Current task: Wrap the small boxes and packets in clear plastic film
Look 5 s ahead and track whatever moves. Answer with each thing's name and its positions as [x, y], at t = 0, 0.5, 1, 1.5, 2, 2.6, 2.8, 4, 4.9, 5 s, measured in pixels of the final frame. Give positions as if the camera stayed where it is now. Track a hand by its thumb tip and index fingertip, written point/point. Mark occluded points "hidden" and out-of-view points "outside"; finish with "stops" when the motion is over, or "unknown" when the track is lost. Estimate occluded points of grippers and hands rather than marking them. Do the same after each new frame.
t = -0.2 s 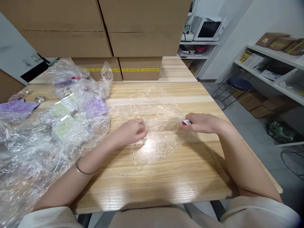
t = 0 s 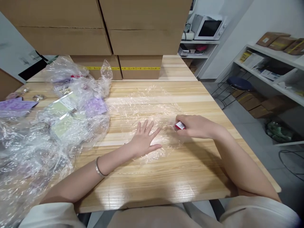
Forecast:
small red and white box: [180, 126] [163, 129] [158, 126] [162, 128] stops
clear plastic film sheet: [148, 125] [155, 134] [153, 133] [153, 128] [152, 119] [154, 116] [153, 115] [158, 118] [155, 119] [155, 119]
left hand: [163, 147]/[161, 128] [142, 158]/[155, 150] [155, 168]/[158, 162] [140, 157]/[143, 157] [130, 128]/[130, 132] [160, 139]/[161, 121] [157, 139]/[155, 119] unknown
right hand: [177, 131]/[180, 128] [159, 133]/[159, 127] [154, 126]/[158, 124] [160, 169]/[162, 156] [177, 124]/[173, 126] [159, 129]/[155, 117] [161, 131]/[163, 117] [194, 117]/[190, 112] [195, 122]/[196, 105] [177, 137]/[173, 117]

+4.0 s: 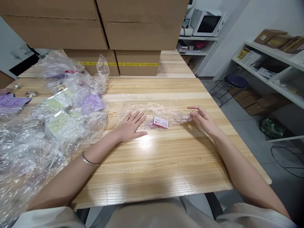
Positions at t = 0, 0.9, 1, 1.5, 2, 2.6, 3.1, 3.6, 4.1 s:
small red and white box: [161, 123] [161, 123] [161, 123] [161, 122] [163, 125] [163, 123] [166, 120] [164, 117] [167, 116]
clear plastic film sheet: [156, 115] [153, 116] [152, 116] [151, 116] [151, 119] [152, 119] [153, 119] [153, 117] [167, 115]
right hand: [191, 113]/[188, 108] [193, 119]/[194, 102] [174, 133]/[171, 113] [176, 125]/[167, 118] [176, 117]/[177, 120] [177, 127]/[167, 120] [182, 118]/[178, 118] [163, 129]/[160, 114] [160, 130]/[155, 120]

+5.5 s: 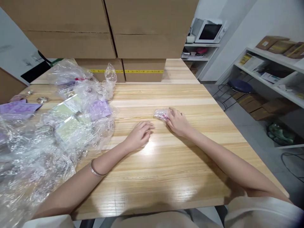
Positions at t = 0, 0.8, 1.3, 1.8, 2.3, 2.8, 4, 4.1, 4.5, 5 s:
small red and white box: [163, 116] [167, 83] stops
clear plastic film sheet: [162, 115] [166, 81] stops
clear plastic film sheet: [93, 127] [93, 127] [93, 127] [91, 125] [127, 119] hidden [151, 129] [153, 133] [150, 138] [152, 139]
left hand: [150, 132]/[155, 130] [150, 129]/[154, 125] [130, 116]/[128, 112] [118, 117]/[119, 117] [151, 136]/[154, 138] [141, 126]/[144, 125] [140, 117]/[134, 114] [144, 123]/[140, 115] [138, 117]/[134, 111] [113, 112]/[105, 107]
right hand: [168, 120]/[166, 111] [170, 81]/[171, 81] [166, 99]/[173, 94] [164, 106]/[168, 101] [148, 117]/[145, 111] unknown

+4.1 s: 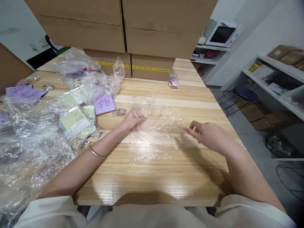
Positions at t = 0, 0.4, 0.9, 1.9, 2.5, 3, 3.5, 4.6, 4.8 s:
clear plastic film sheet: [157, 130] [153, 135] [156, 136] [156, 136] [156, 136] [156, 136] [157, 136] [154, 123] [155, 121]
stack of purple packets: [105, 104] [105, 104] [105, 101] [161, 137] [159, 135] stops
left hand: [147, 119]/[143, 112] [141, 113]/[138, 107] [117, 106]/[109, 100] [156, 140]/[168, 133] [149, 125]/[141, 114] [143, 133]/[134, 120] [164, 146]/[169, 140] [157, 145]/[167, 133] [153, 140]/[164, 131]
right hand: [183, 130]/[189, 133] [165, 136]/[162, 120] [166, 136]/[168, 119] [182, 118]/[182, 117] [186, 118]/[185, 117] [162, 144]/[159, 132] [167, 161]/[166, 160] [171, 128]/[173, 128] [170, 137]/[167, 126]

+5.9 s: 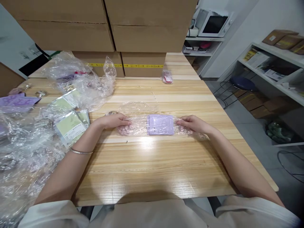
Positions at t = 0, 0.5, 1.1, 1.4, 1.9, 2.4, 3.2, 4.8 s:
clear plastic film sheet: [152, 122] [149, 119] [152, 123] [156, 120] [160, 119] [172, 116] [170, 115] [169, 70]
stack of purple packets: [161, 125] [160, 125] [164, 122] [166, 122] [163, 120] [166, 119] [167, 119] [168, 73]
left hand: [132, 124]/[124, 128] [147, 137]/[156, 124] [138, 120]/[133, 123] [132, 113]/[132, 108] [148, 125]/[138, 120] [168, 132]/[168, 119] [161, 129]/[166, 122] [144, 106]/[146, 104]
right hand: [177, 123]/[178, 127] [170, 138]/[161, 122] [177, 122]/[179, 126] [184, 114]/[187, 106] [164, 131]/[163, 117] [167, 131]/[168, 127] [178, 118]/[173, 115] [169, 74]/[175, 73]

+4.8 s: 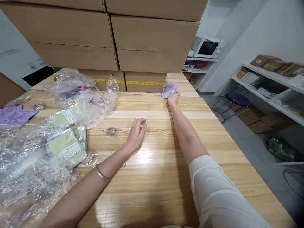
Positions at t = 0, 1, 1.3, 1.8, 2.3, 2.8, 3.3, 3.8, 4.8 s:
clear plastic film sheet: [170, 89] [170, 96] [170, 96] [170, 96] [170, 96] [170, 96] hidden hidden hidden
clear plastic film sheet: [108, 97] [132, 103] [159, 120] [179, 126] [166, 133] [162, 120] [170, 144] [177, 144] [166, 142]
left hand: [146, 124]/[147, 122] [131, 114]/[131, 106] [149, 123]/[146, 117] [144, 124]/[150, 136] [145, 115]/[146, 117] [149, 129]/[144, 126] [162, 130]/[156, 134] [145, 116]/[143, 121] [139, 124]/[137, 114]
right hand: [170, 90]/[175, 90] [159, 129]/[159, 119] [167, 123]/[162, 113] [184, 114]/[179, 114] [184, 144]/[193, 144] [186, 133]/[183, 129] [162, 164]/[171, 164] [190, 124]/[189, 129] [152, 147]/[153, 129]

